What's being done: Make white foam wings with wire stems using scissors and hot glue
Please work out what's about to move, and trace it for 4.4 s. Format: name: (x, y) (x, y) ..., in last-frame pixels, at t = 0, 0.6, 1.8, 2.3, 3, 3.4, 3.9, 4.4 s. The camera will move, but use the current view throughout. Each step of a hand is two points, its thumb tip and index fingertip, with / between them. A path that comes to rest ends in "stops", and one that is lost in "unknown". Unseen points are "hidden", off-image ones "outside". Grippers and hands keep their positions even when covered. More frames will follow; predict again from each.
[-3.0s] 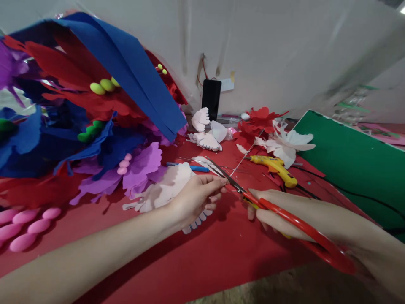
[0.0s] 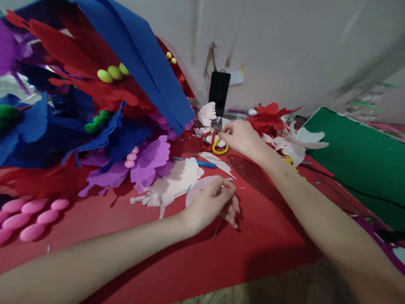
thin wire stem: (221, 216) (205, 185) (216, 208) (216, 211) (214, 220) stops
white foam wing with blue outline: (201, 190) (203, 199) (225, 210) (225, 219) stops
left hand: (233, 188)/(232, 193) (214, 159)/(217, 158) (209, 198)/(216, 196) (215, 244)/(223, 188) (215, 246)/(224, 202) (219, 241)/(223, 199) (215, 250)/(221, 201) (212, 253)/(221, 201)
right hand: (222, 134)/(221, 138) (214, 236)/(202, 212) (229, 248)/(215, 224) (235, 249)/(217, 237) stops

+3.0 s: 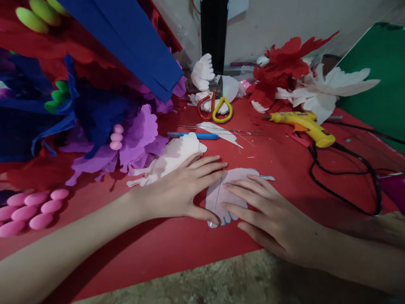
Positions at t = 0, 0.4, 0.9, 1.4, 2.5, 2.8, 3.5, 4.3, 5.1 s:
yellow hot glue gun: (304, 124) (304, 124) (304, 124) (304, 124) (310, 118) (311, 117) (324, 105) (292, 120) (291, 115)
left hand: (221, 220)/(228, 175) (225, 216)/(227, 172) (221, 224)/(226, 174) (218, 226)/(225, 174) (219, 229)/(224, 176) (217, 226)/(224, 177) (218, 227)/(224, 176) stops

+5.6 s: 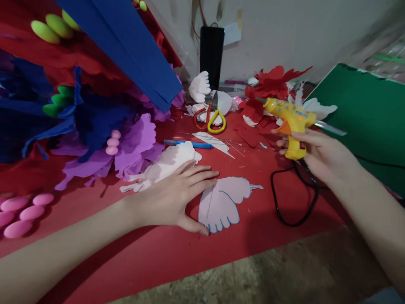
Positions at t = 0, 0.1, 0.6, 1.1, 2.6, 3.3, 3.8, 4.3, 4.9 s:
yellow hot glue gun: (292, 119) (290, 119) (267, 151) (259, 173) (257, 175) (264, 165) (268, 159) (271, 172) (261, 173)
right hand: (287, 137)/(285, 129) (285, 140)/(285, 131) (275, 162)/(272, 153) (251, 195)/(269, 183) (256, 192)/(262, 179) (263, 184)/(274, 182) (266, 177)/(270, 166) (254, 201)/(277, 186) (247, 200)/(268, 187)

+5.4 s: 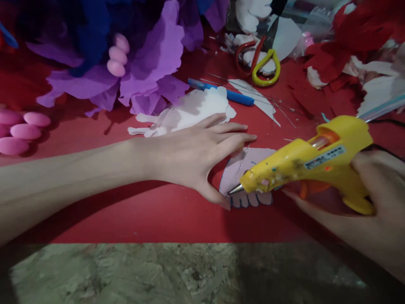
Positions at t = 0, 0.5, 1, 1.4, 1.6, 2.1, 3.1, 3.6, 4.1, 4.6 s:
thin wire stem: (238, 171) (238, 171) (238, 172) (238, 171) (237, 171) (238, 171) (239, 170) (241, 171) (243, 172) (259, 170)
yellow hot glue gun: (320, 160) (319, 161) (321, 157) (319, 157) (329, 144) (332, 140) (339, 136) (342, 127) (354, 113) (394, 115)
left hand: (232, 205)/(249, 151) (232, 204)/(248, 149) (232, 205)/(247, 153) (232, 204)/(246, 153) (232, 203)/(245, 154) (233, 204)/(245, 157) (230, 204)/(240, 159) (229, 209)/(230, 167) (226, 219)/(230, 168) (252, 144)/(244, 147)
right hand: (280, 185)/(319, 174) (292, 185)/(326, 175) (287, 186)/(326, 171) (286, 183)/(322, 165) (296, 172)/(326, 155) (303, 170)/(331, 156) (309, 167)/(340, 151) (323, 150)/(351, 127) (355, 135)/(350, 127) (307, 171)/(283, 151)

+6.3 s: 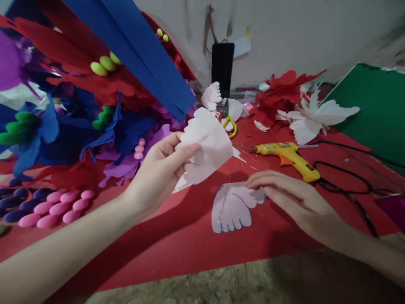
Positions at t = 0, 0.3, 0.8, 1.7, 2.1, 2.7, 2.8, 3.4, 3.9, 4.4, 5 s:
plain white foam wing: (205, 149) (214, 147) (240, 173) (249, 207) (237, 204) stops
left hand: (199, 147)/(198, 145) (206, 155)/(216, 144) (189, 181)/(216, 145) (223, 217)/(234, 219) (211, 210)/(216, 220) (210, 207)/(219, 218) (211, 208)/(218, 218) (212, 209)/(217, 218) (212, 210)/(218, 217) (211, 211)/(217, 218) (210, 211)/(217, 221)
right hand: (261, 190)/(248, 192) (214, 189)/(209, 169) (244, 170)/(247, 171) (234, 189)/(237, 189) (229, 187)/(235, 190) (226, 187)/(235, 187) stops

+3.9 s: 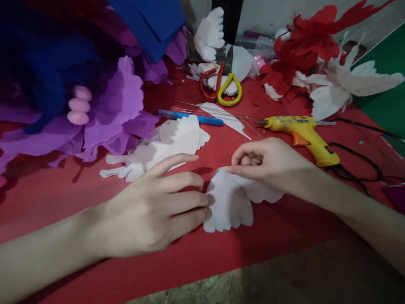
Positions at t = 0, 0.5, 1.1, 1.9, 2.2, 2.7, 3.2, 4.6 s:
plain white foam wing: (236, 196) (237, 195) (238, 196) (239, 197) (237, 199) (236, 201) (235, 202) (238, 188)
left hand: (205, 215)/(212, 218) (204, 216)/(210, 218) (203, 218)/(210, 222) (208, 252)/(229, 207) (204, 250)/(227, 207) (205, 245)/(228, 208) (206, 244)/(222, 192) (231, 224)/(230, 174)
right hand: (223, 173)/(235, 172) (223, 172)/(235, 172) (222, 170)/(235, 172) (226, 167)/(235, 168) (256, 173)/(244, 179) (242, 203)/(221, 184) (240, 197)/(227, 172) (262, 231)/(243, 226)

